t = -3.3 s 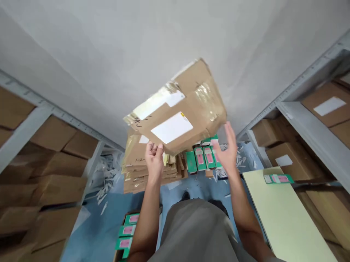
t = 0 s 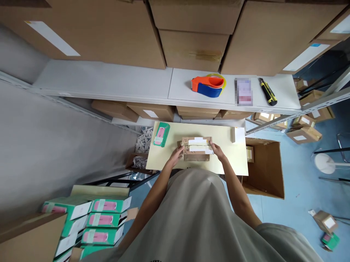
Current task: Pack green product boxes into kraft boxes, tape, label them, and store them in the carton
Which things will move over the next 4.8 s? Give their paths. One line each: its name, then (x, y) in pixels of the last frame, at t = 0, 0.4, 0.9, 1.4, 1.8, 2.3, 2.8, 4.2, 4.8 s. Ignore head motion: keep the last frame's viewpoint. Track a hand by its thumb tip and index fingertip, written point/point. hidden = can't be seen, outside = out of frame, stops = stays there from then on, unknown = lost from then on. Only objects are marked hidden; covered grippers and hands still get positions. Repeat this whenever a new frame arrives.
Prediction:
small kraft cardboard box: (197, 148) (197, 147) (186, 145) (186, 145) (186, 145) (186, 145) (186, 145) (186, 144) (194, 145)
orange and blue tape dispenser: (208, 85) (208, 85) (206, 86) (207, 113) (199, 146) (196, 151) (197, 153) (196, 141) (200, 142)
right hand: (210, 141)/(207, 145) (207, 139)/(211, 140) (204, 91)/(208, 80) (201, 120)/(207, 113) (193, 153)/(194, 150) (195, 158)/(196, 154) (197, 161)/(198, 153) (192, 143)/(203, 144) (196, 146)/(207, 145)

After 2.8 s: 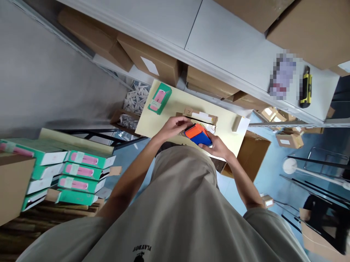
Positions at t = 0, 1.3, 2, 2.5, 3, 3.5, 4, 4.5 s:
small kraft cardboard box: (201, 122) (188, 121) (199, 126) (209, 130) (215, 134) (212, 131) (218, 133) (201, 130)
orange and blue tape dispenser: (199, 135) (201, 122) (204, 124) (223, 134) (238, 144) (231, 139) (239, 138) (220, 135)
left hand: (192, 124)/(191, 124) (181, 117)/(180, 119) (189, 114)/(191, 110) (200, 120)/(202, 116) (201, 122)/(203, 119) (195, 120)/(199, 117) (208, 137)/(208, 120) (189, 133)/(191, 116)
right hand: (198, 145)/(199, 135) (196, 122)/(206, 127) (200, 127)/(210, 129) (219, 136)/(222, 139) (235, 145)/(240, 151) (229, 141)/(235, 144) (235, 139)/(241, 143) (217, 139)/(223, 141)

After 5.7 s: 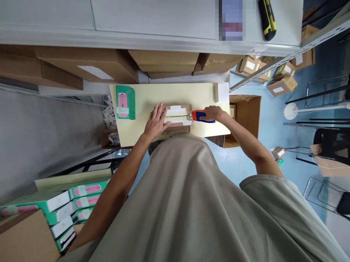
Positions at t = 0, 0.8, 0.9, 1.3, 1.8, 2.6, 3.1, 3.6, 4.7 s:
small kraft cardboard box: (177, 118) (152, 141) (152, 141) (152, 141) (168, 120) (173, 107) (174, 115) (174, 116) (175, 122)
orange and blue tape dispenser: (203, 116) (200, 86) (199, 57) outside outside stops
left hand: (172, 122)/(167, 108) (201, 107)/(206, 87) (200, 89)/(205, 62) (189, 60)/(185, 24) (159, 116)/(150, 110) (159, 120)/(159, 117) (157, 122)/(158, 115) (156, 121)/(154, 118) (168, 137)/(170, 137)
right hand: (198, 121)/(204, 117) (198, 89)/(195, 94) (197, 66)/(193, 71) (173, 14)/(175, 1) (177, 101)/(191, 84) (192, 113)/(192, 100) (193, 113)/(191, 111) (191, 115)/(191, 113) (187, 110)/(184, 104)

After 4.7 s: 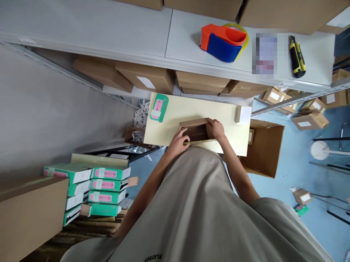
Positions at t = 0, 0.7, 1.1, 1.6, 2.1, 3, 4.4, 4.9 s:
small kraft cardboard box: (196, 131) (195, 130) (196, 127) (196, 127) (164, 136) (63, 232) outside outside
crumpled white paper wad: hidden hidden hidden hidden hidden hidden (87, 164) (142, 164)
left hand: (187, 144)/(188, 143) (186, 147)/(185, 144) (187, 144)/(185, 141) (183, 135)/(174, 127) (154, 145)/(135, 142) (83, 237)/(81, 234) outside/(31, 260) outside/(39, 261)
right hand: (209, 123)/(207, 118) (205, 128)/(209, 116) (212, 126)/(213, 116) (209, 130)/(210, 133) (183, 133)/(187, 133) (77, 202)/(89, 198) outside outside

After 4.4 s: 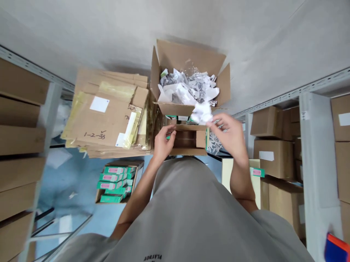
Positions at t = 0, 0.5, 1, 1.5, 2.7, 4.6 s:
small kraft cardboard box: (188, 140) (188, 140) (188, 140) (188, 140) (212, 160) (265, 220)
green product box: (258, 172) (258, 172) (258, 172) (258, 172) (258, 172) (274, 194)
crumpled white paper wad: (202, 114) (189, 143) stops
crumpled white paper piece: hidden hidden (210, 88) (191, 137) (199, 148) (199, 148)
left hand: (175, 132)/(175, 127) (169, 133)/(169, 128) (180, 133)/(181, 128) (168, 135)/(167, 130) (192, 153)/(191, 145) (257, 196)/(261, 184)
right hand: (206, 121)/(207, 121) (196, 116)/(193, 116) (207, 88)/(210, 84) (195, 141)/(194, 132) (210, 160)/(226, 152) (250, 227)/(249, 219)

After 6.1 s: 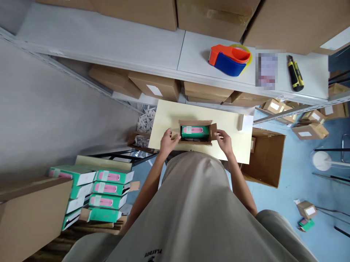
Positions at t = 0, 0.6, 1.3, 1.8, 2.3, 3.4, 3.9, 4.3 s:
orange and blue tape dispenser: (230, 60) (230, 60) (230, 60) (226, 58) (207, 125) (201, 143) (201, 142) (200, 145)
left hand: (179, 137)/(172, 127) (184, 134)/(181, 117) (185, 130)/(187, 131) (215, 83)/(219, 83) (194, 138)/(195, 135) (194, 136)/(194, 133) (195, 136)/(195, 134) (191, 137)/(191, 136)
right hand: (214, 133)/(215, 130) (208, 135)/(214, 119) (210, 129)/(207, 125) (224, 68)/(229, 57) (205, 129)/(203, 126) (201, 151)/(201, 143) (201, 150)/(202, 139) (200, 152)/(202, 146)

